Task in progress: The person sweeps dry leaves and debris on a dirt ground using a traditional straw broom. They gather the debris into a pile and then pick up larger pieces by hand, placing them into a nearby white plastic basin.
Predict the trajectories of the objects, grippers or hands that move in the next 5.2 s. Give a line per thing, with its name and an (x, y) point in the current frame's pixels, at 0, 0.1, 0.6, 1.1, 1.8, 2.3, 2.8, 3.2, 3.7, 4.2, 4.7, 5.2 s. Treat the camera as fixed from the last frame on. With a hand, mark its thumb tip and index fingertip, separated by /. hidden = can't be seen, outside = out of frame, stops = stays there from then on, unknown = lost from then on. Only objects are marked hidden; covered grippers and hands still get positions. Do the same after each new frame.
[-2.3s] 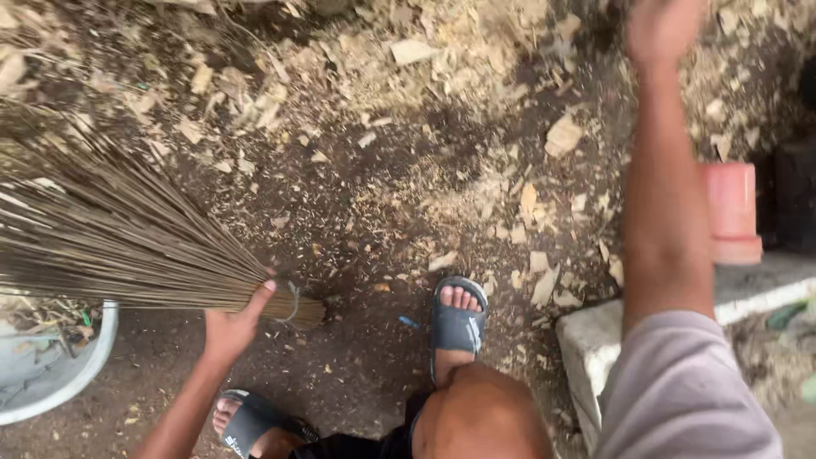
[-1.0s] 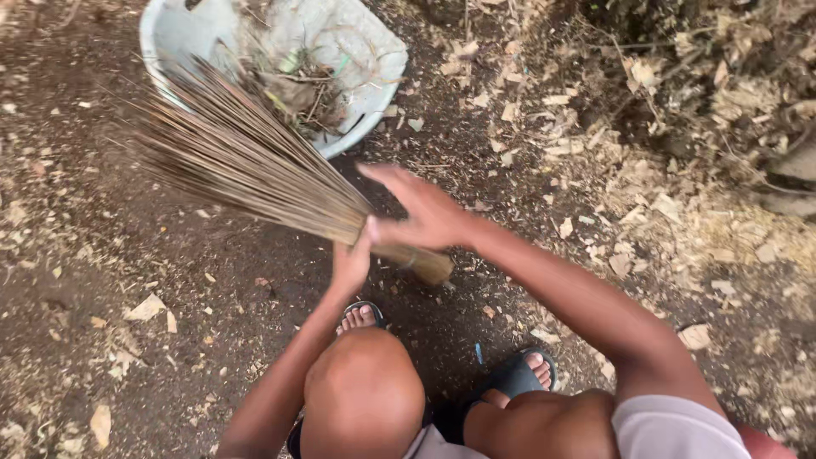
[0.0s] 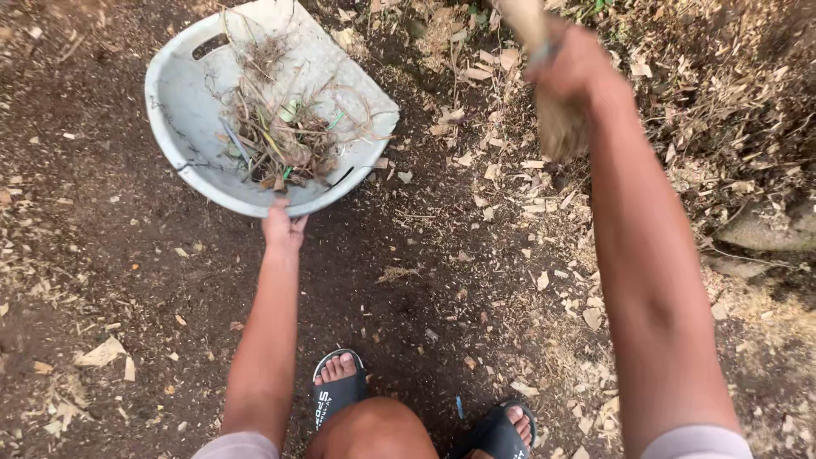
straw broom: (525, 19) (471, 66) outside (586, 41) (579, 97) (551, 122) (467, 167) (446, 225) (444, 195) (390, 133) (371, 139) (408, 158)
white plastic basin: (268, 108) (263, 129) (241, 286) (241, 282) (239, 277) (173, 354) (190, 362) stops
large yellow lobed leaf: hidden hidden hidden hidden (327, 199) (327, 199) (327, 199) (327, 199) (339, 229) stops
left hand: (284, 198)/(281, 196) (272, 227)/(270, 224) (242, 380)/(241, 374) (244, 377)/(243, 372) (244, 380)/(247, 379) (210, 448)/(215, 444) (272, 406)/(271, 397) (324, 224)/(286, 203) (311, 249)/(294, 235) (266, 234)/(217, 237) (267, 232)/(219, 232) (266, 217)/(230, 224)
right hand: (530, 73)/(544, 39) (520, 147)/(521, 101) (627, 42)/outside (671, 122)/(656, 64) (570, 186)/(598, 136) (549, 192)/(570, 147) (513, 239)/(512, 186) (511, 301)/(505, 252) (491, 266)/(492, 218) (436, 182)/(434, 130) (418, 193)/(410, 152) (446, 218)/(445, 176)

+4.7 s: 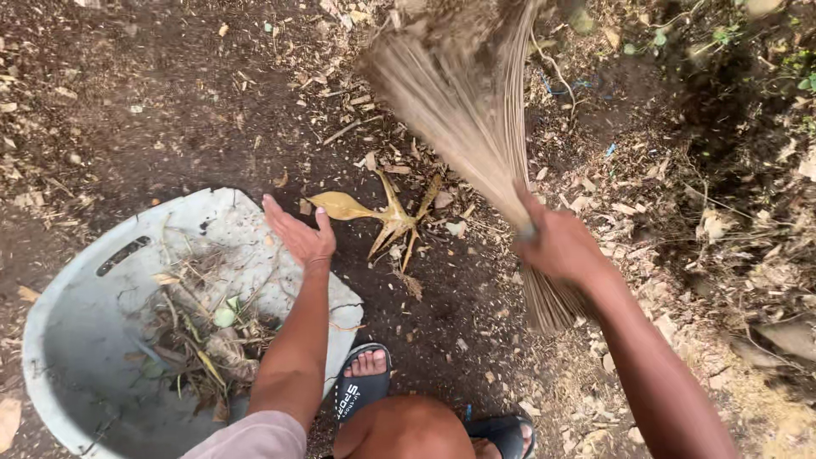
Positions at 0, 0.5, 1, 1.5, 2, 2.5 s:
straw broom: (485, 153) (502, 173) (478, 179) stops
left hand: (320, 209)/(266, 197) (319, 188)/(275, 186) (321, 168)/(281, 177) stops
right hand: (530, 242)/(530, 187) (529, 257)/(541, 211) outside outside outside outside

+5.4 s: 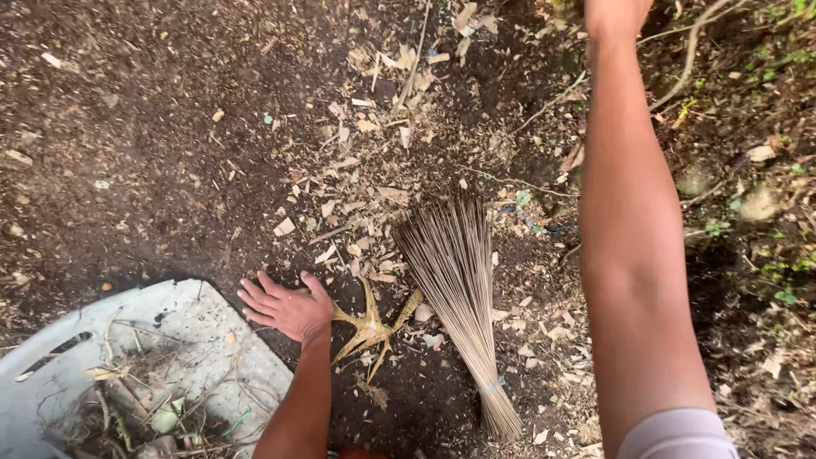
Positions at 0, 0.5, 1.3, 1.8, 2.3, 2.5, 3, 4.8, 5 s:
straw broom: (462, 306) (462, 306) (462, 306) (462, 306) (462, 306) (462, 306) (462, 306) (542, 415) (549, 380)
large yellow lobed leaf: (370, 330) (370, 330) (370, 330) (381, 340) (425, 409) (417, 408) outside outside outside
bunch of green leafy weeds: hidden (483, 107) (490, 240) (629, 385) (452, 357) (402, 369) (140, 446) outside outside
left hand: (302, 273)/(254, 272) (302, 270)/(253, 271) (304, 269)/(256, 269) (365, 315)/(331, 289) (404, 401)/(418, 366) (400, 405)/(400, 367) outside unknown

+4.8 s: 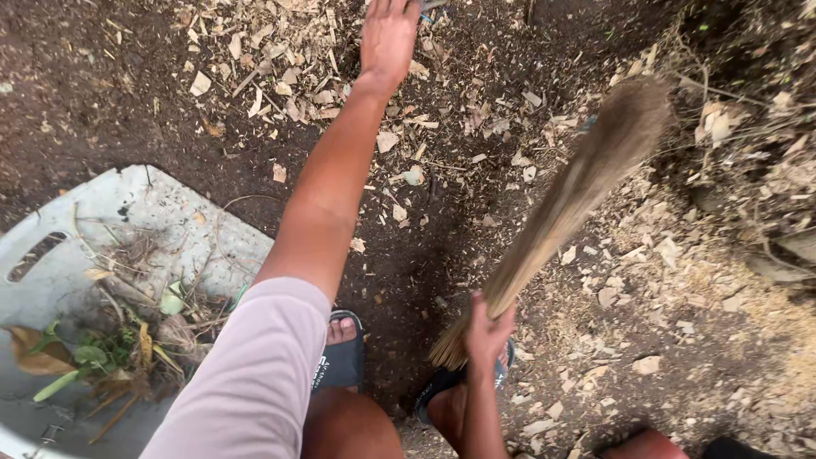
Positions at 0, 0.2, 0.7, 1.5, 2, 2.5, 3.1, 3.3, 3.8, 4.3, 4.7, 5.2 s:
straw broom: (555, 217) (558, 180) (467, 226) (441, 285) (459, 308) (455, 303) (464, 307) (463, 308) (458, 314) (508, 333) (530, 337) (650, 375)
dark and blue string scrap: hidden hidden (180, 288) (338, 165) (332, 153) (360, 191) (412, 146) (422, 149) (403, 142) (404, 148) (408, 138) hidden
right hand: (479, 292)/(492, 281) (480, 249)/(486, 248) (410, 289)/(417, 280) (433, 390)/(437, 377) (454, 403)/(454, 391) (456, 399)/(455, 391) (462, 413)/(459, 400) (462, 411)/(457, 397) (466, 442)/(460, 425) (497, 448)/(498, 436) (503, 442)/(502, 431) outside

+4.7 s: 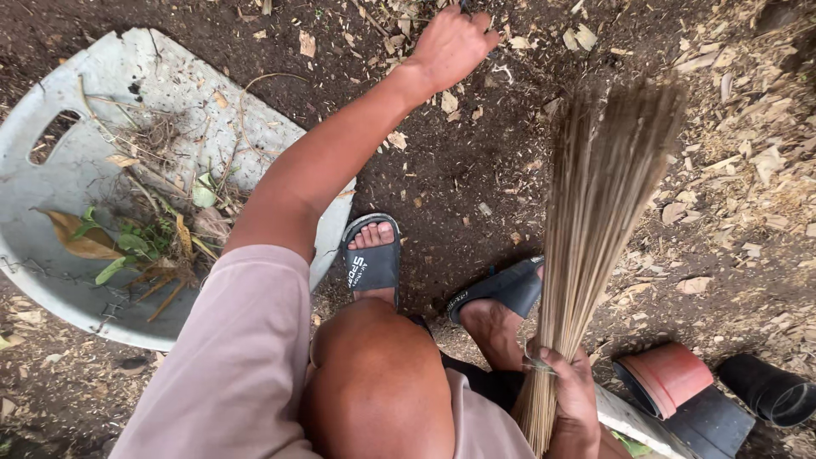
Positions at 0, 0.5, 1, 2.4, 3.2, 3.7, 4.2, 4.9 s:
straw broom: (587, 255) (714, 301) hidden (691, 5) (494, 134) (479, 135) (435, 32) outside
white plastic basin: (153, 191) (153, 191) (153, 191) (153, 191) (153, 191) (158, 230) (158, 226) (170, 234)
dark and blue string scrap: (462, 8) hidden hidden (119, 194) stops
right hand: (542, 353)/(541, 342) (639, 423)/(641, 393) (697, 337)/(699, 321) (613, 73)/(670, 52) (407, 181)/(439, 171) (376, 191)/(418, 172) (361, 156)/(410, 127) (290, 49)/outside

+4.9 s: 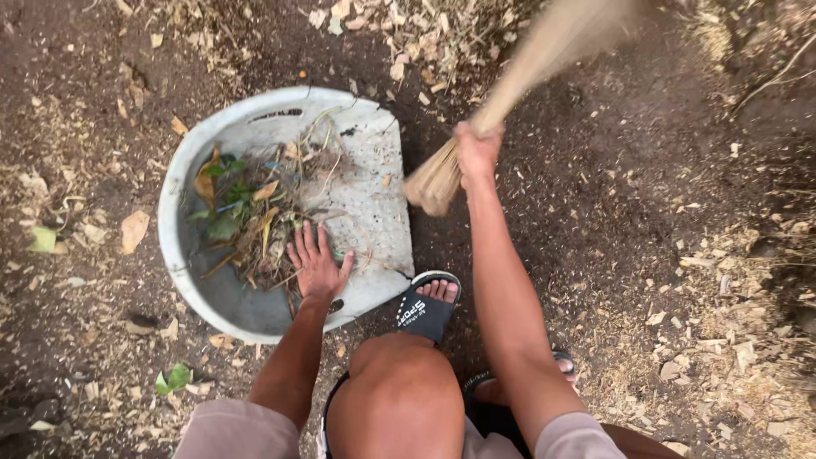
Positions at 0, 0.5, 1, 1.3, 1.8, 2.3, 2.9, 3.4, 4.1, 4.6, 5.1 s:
straw broom: (529, 70) (519, 1) outside outside outside (429, 3) outside (593, 81) outside (474, 93) (394, 17)
white plastic basin: (287, 214) (291, 220) (291, 227) (293, 237) (294, 235) (295, 239) (306, 235) (307, 227) (299, 250) (299, 385) (277, 417)
left hand: (351, 249)/(318, 222) (353, 250)/(319, 222) (352, 253)/(319, 223) (352, 257)/(320, 228) (353, 254)/(321, 229) (356, 254)/(324, 230) (353, 256)/(322, 229) (350, 249)/(319, 222) (210, 303)/(190, 320) (333, 449)/outside (317, 429)/outside
right hand: (465, 133)/(496, 115) (481, 90)/(515, 67) (481, 56)/(516, 14) (580, 7)/outside outside (406, 113)/(440, 94) (382, 55)/(396, 23) (660, 37)/(635, 14) outside (525, 37)/(499, 20) (478, 5)/outside

